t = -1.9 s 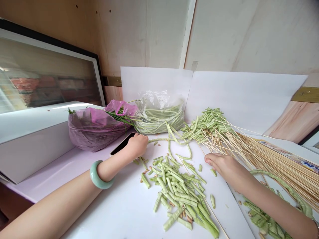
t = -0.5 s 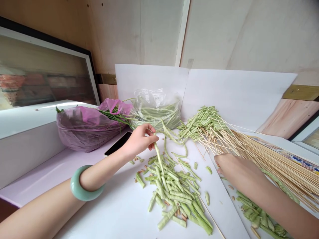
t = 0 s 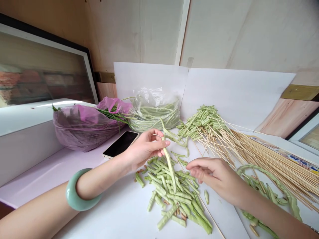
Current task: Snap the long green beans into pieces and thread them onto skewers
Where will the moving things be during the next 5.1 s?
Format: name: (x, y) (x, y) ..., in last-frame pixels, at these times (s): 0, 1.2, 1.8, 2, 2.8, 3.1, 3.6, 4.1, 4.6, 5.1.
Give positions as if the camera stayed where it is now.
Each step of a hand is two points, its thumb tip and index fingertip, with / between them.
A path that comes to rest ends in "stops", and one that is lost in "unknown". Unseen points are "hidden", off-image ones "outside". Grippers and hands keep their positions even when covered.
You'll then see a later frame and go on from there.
long green bean: (169, 163) (184, 180) (188, 177) (164, 151) (179, 192) (187, 172) (175, 163) (188, 170) (186, 166) (179, 157)
left hand: (174, 143)/(163, 138) (192, 191)/(181, 184) (189, 190)/(176, 192) (189, 207)/(176, 205) (198, 204)/(183, 206) (189, 181)/(190, 178) (184, 174)/(179, 156) (184, 172)/(175, 162) (184, 182)/(171, 183) (178, 170)/(167, 178)
right hand: (189, 167)/(188, 173) (191, 184)/(195, 197) (189, 185)/(211, 208) (190, 199)/(206, 220) (216, 174)/(217, 183) (178, 201)/(174, 179) (183, 181)/(183, 184) (190, 171)/(186, 172) (188, 176)/(196, 194) (193, 176)/(197, 193)

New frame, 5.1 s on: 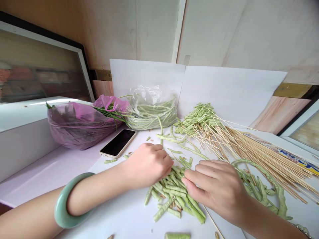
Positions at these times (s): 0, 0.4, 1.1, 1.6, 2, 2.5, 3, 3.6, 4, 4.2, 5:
long green bean: (174, 153) (179, 166) (187, 175) (186, 198) (182, 174) (185, 170) (178, 162) (185, 182) (182, 177) (178, 180) (178, 184)
handful of snapped bean pieces: hidden hidden hidden hidden (166, 167) (171, 170) (167, 189) (170, 173) (167, 178) (168, 177) (172, 185)
left hand: (173, 165)/(163, 173) (179, 151)/(172, 168) (186, 180)/(176, 186) (196, 218)/(159, 207) (180, 152)/(168, 173) (191, 178)/(172, 187) (186, 203)/(164, 201) (181, 160)/(175, 183) (178, 175)/(168, 184) (183, 164)/(174, 184) (181, 204)/(170, 198)
right hand: (187, 170)/(191, 186) (195, 170)/(173, 159) (183, 174)/(189, 179) (181, 197)/(202, 210) (188, 177)/(178, 168) (178, 173)/(180, 173) (187, 201)/(195, 203) (193, 178)/(172, 154) (189, 169)/(190, 174) (186, 177)/(178, 186) (177, 199)/(190, 209)

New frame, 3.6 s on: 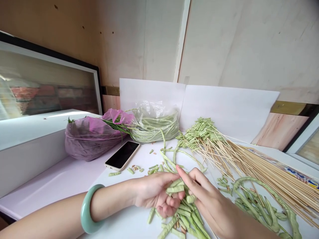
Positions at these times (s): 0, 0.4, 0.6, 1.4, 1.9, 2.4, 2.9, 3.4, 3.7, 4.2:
long green bean: (190, 198) (187, 192) (182, 195) (182, 200) (184, 185) (187, 191) (190, 180) (184, 194) (183, 194) (186, 192)
handful of snapped bean pieces: (175, 187) (172, 192) (173, 192) (177, 200) (177, 217) (173, 225) (165, 183) (170, 187) (175, 195) (177, 188)
left hand: (185, 174)/(179, 198) (182, 189)/(173, 199) (187, 178)/(179, 200) (187, 220)/(176, 214) outside/(168, 229) outside/(157, 224) (178, 185)/(168, 191) (184, 175)/(176, 188) (192, 187)/(189, 196) (197, 203)/(183, 202)
right hand: (197, 194)/(177, 167) (193, 184)/(194, 189) (190, 192)/(183, 202) (182, 215)/(195, 228) outside outside (196, 216)/(199, 218) (191, 195)/(171, 180) (182, 196)/(179, 179) (178, 197)/(185, 173)

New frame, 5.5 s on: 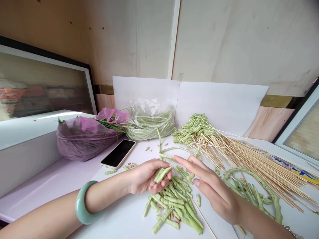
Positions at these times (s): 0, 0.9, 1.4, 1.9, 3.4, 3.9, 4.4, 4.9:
long green bean: (185, 173) (182, 178) (174, 219) (176, 195) (190, 193) (178, 189) (185, 190) (192, 204)
handful of snapped bean pieces: (162, 175) (169, 177) (167, 205) (164, 183) (158, 202) (165, 181) (169, 181) (174, 189)
left hand: (172, 164)/(170, 178) (187, 191)/(173, 189) outside/(164, 225) (169, 203)/(164, 201) (159, 219)/(162, 214) (179, 188)/(175, 193) (187, 196)/(171, 199) (185, 204)/(181, 212)
right hand: (193, 177)/(174, 156) (176, 179)/(178, 174) (172, 236)/(199, 233) (178, 199)/(177, 205) (200, 189)/(192, 198) (183, 188)/(176, 183) (182, 190)/(196, 206) (194, 203)/(211, 216)

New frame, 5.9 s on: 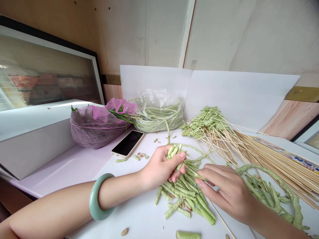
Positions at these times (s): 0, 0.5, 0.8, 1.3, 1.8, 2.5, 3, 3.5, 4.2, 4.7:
long green bean: (200, 178) (205, 175) (198, 170) (199, 171) (198, 176) (196, 165) (195, 167) (198, 164) (204, 180) (204, 179)
handful of snapped bean pieces: (175, 155) (165, 140) (177, 156) (180, 161) (183, 170) (181, 166) (182, 166) (180, 171) (186, 173) (186, 169)
short green bean segment: hidden hidden hidden hidden hidden (222, 161) (243, 162) (277, 170) hidden hidden
left hand: (190, 151)/(184, 170) (180, 137)/(174, 147) (196, 157)/(189, 165) (201, 169)/(189, 168) (202, 184)/(190, 173) (202, 179)/(191, 171) (201, 173)/(190, 170) (190, 167)/(197, 179) (210, 187)/(195, 190) (204, 177)/(192, 179)
right hand: (201, 177)/(203, 189) (203, 174)/(210, 190) (198, 169)/(200, 183) (193, 172)/(197, 182) (200, 163)/(200, 176) (206, 164)/(206, 164) (228, 162)/(229, 170) (221, 172)/(201, 165) (204, 177)/(200, 180) (203, 176)/(205, 191)

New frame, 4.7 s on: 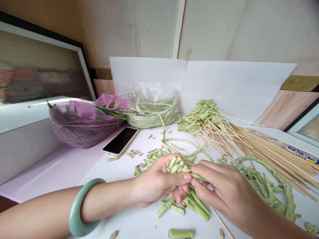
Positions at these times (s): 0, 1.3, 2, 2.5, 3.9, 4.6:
long green bean: (196, 177) (191, 173) (192, 173) (193, 189) (185, 175) (190, 170)
handful of snapped bean pieces: (177, 167) (170, 159) (175, 164) (179, 173) (171, 160) (172, 162)
left hand: (196, 175)/(184, 176) (182, 156)/(181, 160) (198, 183)/(186, 178) (196, 196)/(187, 187) (190, 163)/(181, 160) (195, 177)/(182, 166)
right hand: (195, 173)/(198, 188) (193, 172)/(181, 159) (187, 172)/(194, 178) (192, 192)/(202, 203) (187, 174)/(188, 163) (189, 170)/(193, 181)

